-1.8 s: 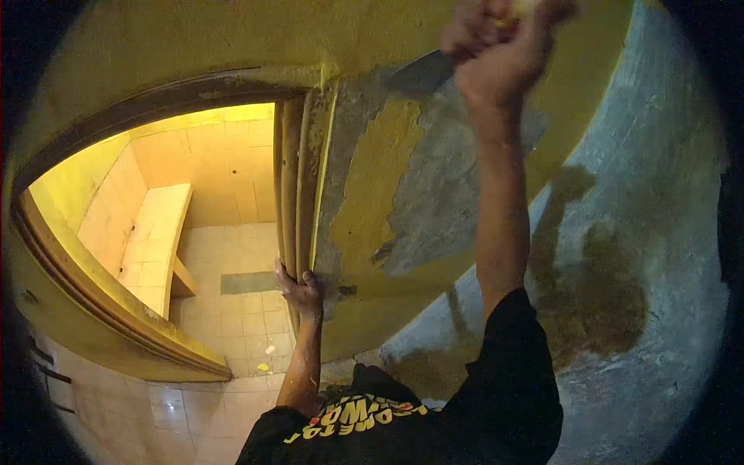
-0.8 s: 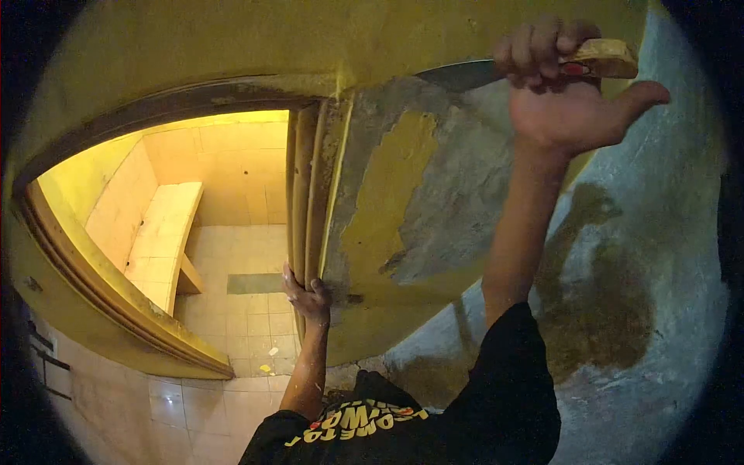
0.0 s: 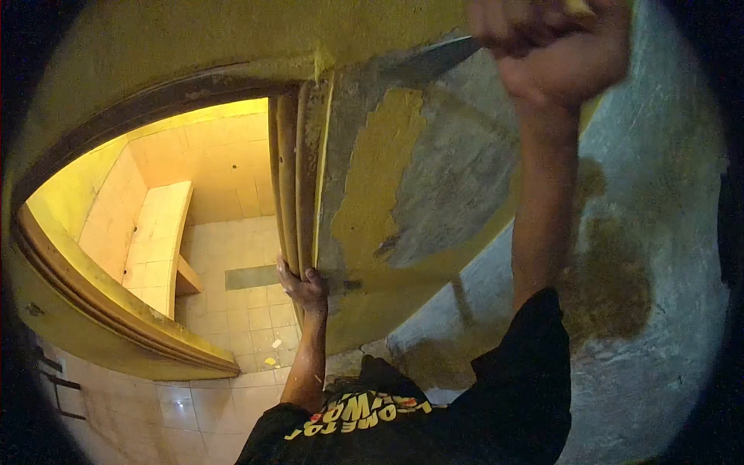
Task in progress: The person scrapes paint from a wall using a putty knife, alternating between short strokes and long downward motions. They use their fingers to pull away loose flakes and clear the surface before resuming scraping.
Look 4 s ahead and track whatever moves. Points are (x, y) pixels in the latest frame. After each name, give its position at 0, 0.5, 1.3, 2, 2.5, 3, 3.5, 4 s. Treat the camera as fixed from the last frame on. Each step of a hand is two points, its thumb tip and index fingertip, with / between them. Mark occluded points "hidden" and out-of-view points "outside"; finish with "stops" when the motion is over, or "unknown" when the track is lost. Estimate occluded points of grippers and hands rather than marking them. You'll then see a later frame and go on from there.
putty knife with wooden handle: (474, 43) (493, 34) (452, 73) (508, 73) (484, 75) (544, 131) (515, 156) (502, 151)
right hand: outside/(580, 39) outside/(579, 18) (556, 18)/(560, 55) (598, 48)/(587, 78) (559, 39)/(550, 68) (637, 147)/(616, 163) (577, 162)/(555, 179) (589, 181)/(565, 195)

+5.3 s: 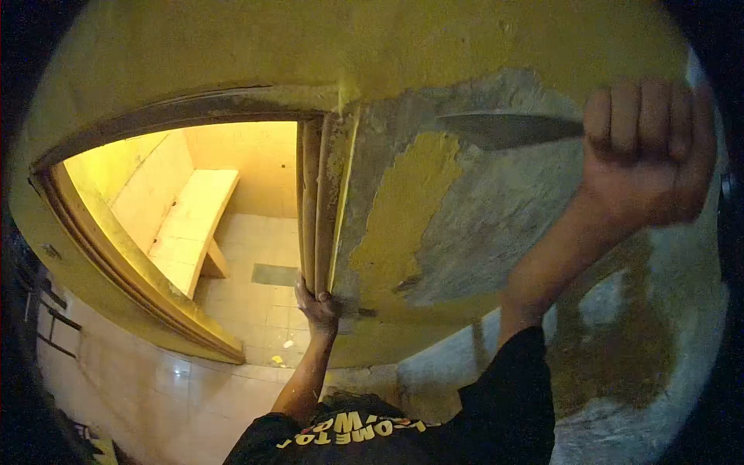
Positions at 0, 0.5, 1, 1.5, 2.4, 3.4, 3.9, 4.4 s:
putty knife with wooden handle: (567, 128) (355, 86) (358, 96) (343, 123) (318, 101) (465, 85) (471, 111) (517, 223)
left hand: (324, 290)/(300, 273) (323, 289)/(295, 270) (321, 285)/(294, 265) (319, 292)/(297, 271) (316, 285)/(294, 265) (317, 292)/(295, 269) (304, 285)/(298, 267) (316, 289)/(303, 279)

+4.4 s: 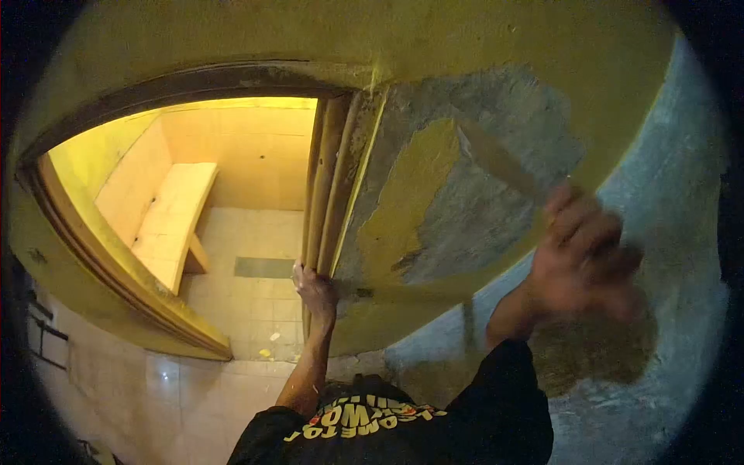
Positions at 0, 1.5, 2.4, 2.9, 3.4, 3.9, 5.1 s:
putty knife with wooden handle: (529, 186) (342, 275) (349, 316) (392, 339) (445, 317) (508, 255) (520, 240)
left hand: (316, 271)/(302, 262) (349, 278)/(340, 290) (349, 307)/(359, 306) (312, 302)/(302, 291) (295, 247)/(283, 229) (302, 249)/(292, 225) (297, 246)/(297, 237)
right hand: (623, 312)/(582, 273) (387, 353)/(391, 350) (370, 342)/(369, 332) (395, 337)/(384, 348) (450, 314)/(436, 316) (495, 272)/(508, 260) (513, 253)/(527, 235)

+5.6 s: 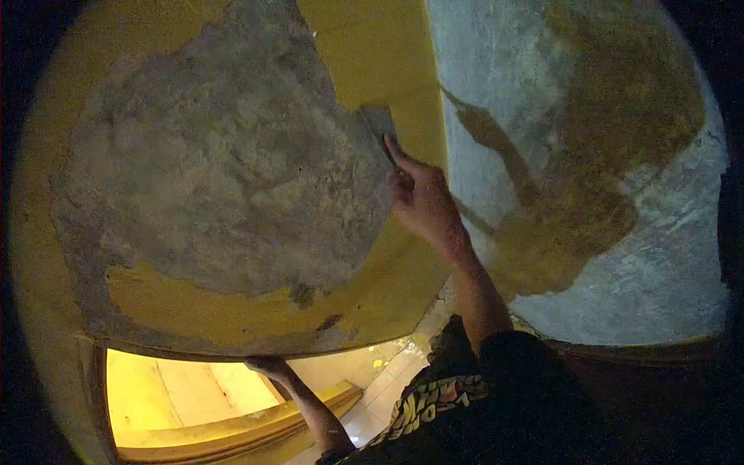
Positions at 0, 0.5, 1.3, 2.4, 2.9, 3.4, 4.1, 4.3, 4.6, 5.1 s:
putty knife with wooden handle: (387, 139) (381, 160) (363, 126) (160, 190) hidden hidden (369, 148) (366, 121) (370, 71) (387, 60)
left hand: (250, 348)/(250, 343) (250, 351)/(248, 341) (253, 346)/(248, 340) (476, 356)/(484, 330) (377, 420)/(396, 402) outside/(460, 464) (295, 371)/(298, 357) (219, 386)/(204, 380) (234, 358)/(220, 355) (237, 371)/(229, 359)
right hand: (393, 189)/(386, 146) (396, 202)/(377, 161) (370, 172)/(361, 120) (223, 240)/(159, 190) (168, 448)/(164, 429) outside (388, 186)/(373, 122) (389, 159)/(364, 95) (384, 113)/(361, 43) (391, 99)/(376, 28)

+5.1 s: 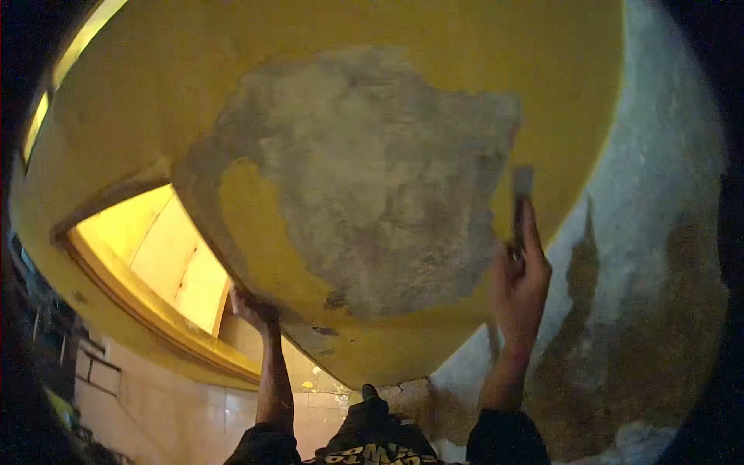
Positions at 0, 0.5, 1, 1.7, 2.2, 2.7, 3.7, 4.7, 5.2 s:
putty knife with wooden handle: (521, 219) (417, 378) (378, 356) (367, 348) (358, 376) (275, 399) (266, 410) (299, 362) (303, 362)
left hand: (237, 292)/(238, 279) (238, 293)/(241, 277) (252, 292)/(246, 283) (241, 291)/(240, 280) (233, 288)/(246, 277) (284, 347)/(289, 353) (284, 357)/(274, 356) (280, 352)/(273, 344) (298, 359)/(289, 353)
right hand: (504, 242)/(531, 195) (408, 393)/(413, 376) (368, 362)/(364, 350) (371, 363)/(373, 345) (368, 399)/(380, 371) (286, 418)/(281, 400) (282, 418)/(275, 406) (307, 378)/(308, 366) (310, 380)/(312, 368)

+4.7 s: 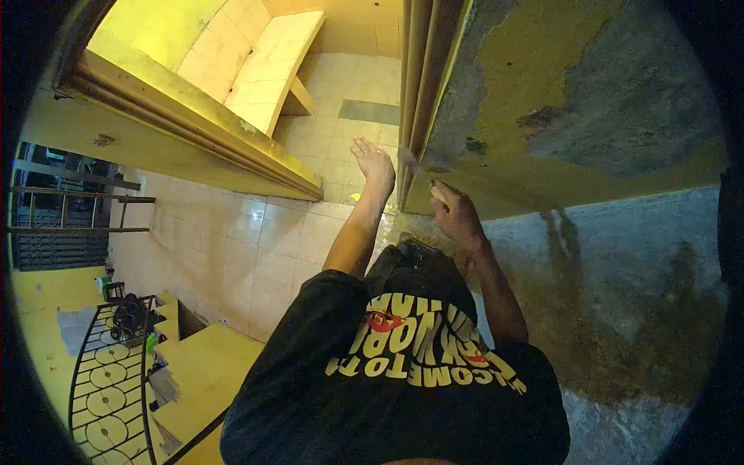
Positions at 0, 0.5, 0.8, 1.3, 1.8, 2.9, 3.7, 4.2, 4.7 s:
putty knife with wooden handle: (425, 178) (424, 178) (398, 222) (392, 215) (436, 220) (660, 171) (615, 122) (681, 121) (701, 115)
left hand: (381, 159)/(372, 148) (399, 171)/(386, 162) (405, 165)/(389, 172) (377, 163)/(366, 167) (368, 186)/(356, 183) outside (534, 131)/(498, 90) (626, 130)/(587, 67) (632, 149)/(604, 107)
right hand: (433, 203)/(434, 186) (429, 204)/(432, 188) (414, 238)/(409, 220) (408, 237)/(407, 220) (450, 238)/(454, 219) (665, 203)/(674, 163) unknown

